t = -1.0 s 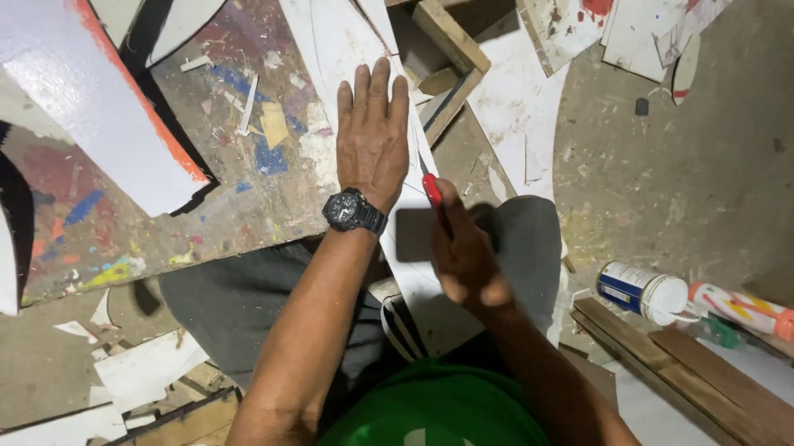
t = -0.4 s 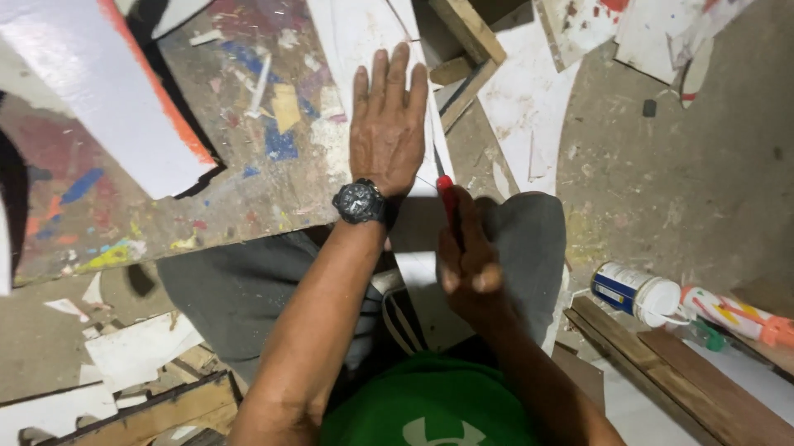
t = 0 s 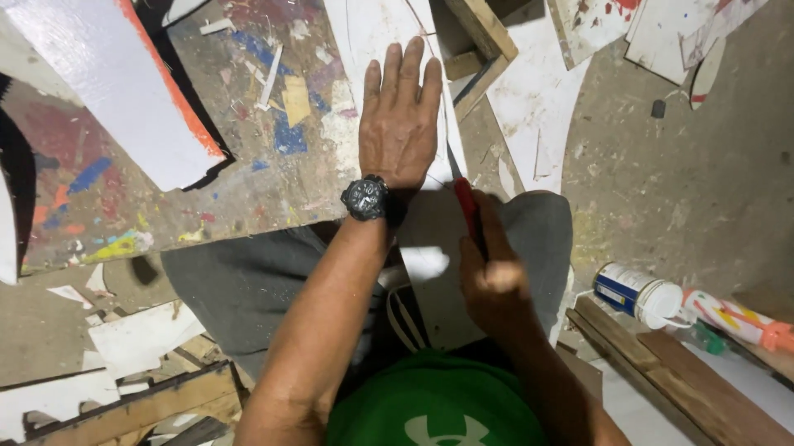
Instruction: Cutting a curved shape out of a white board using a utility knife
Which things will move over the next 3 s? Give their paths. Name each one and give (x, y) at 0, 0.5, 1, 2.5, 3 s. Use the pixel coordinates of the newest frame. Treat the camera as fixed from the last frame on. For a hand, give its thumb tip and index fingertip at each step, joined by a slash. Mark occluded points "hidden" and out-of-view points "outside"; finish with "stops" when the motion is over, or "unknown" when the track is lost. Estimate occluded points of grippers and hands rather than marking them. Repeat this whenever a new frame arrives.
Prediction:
red-handled knife with a long serrated blade: (463, 195) (478, 243) (458, 184) (510, 243) (616, 234)
left hand: (405, 103)/(429, 57) (404, 101)/(430, 59) (402, 98)/(432, 58) (394, 104)/(424, 56) (415, 111)/(486, 86)
right hand: (464, 244)/(468, 212) (485, 293)/(485, 248) (455, 227)/(478, 178) (536, 319)/(529, 278) (602, 301)/(622, 260)

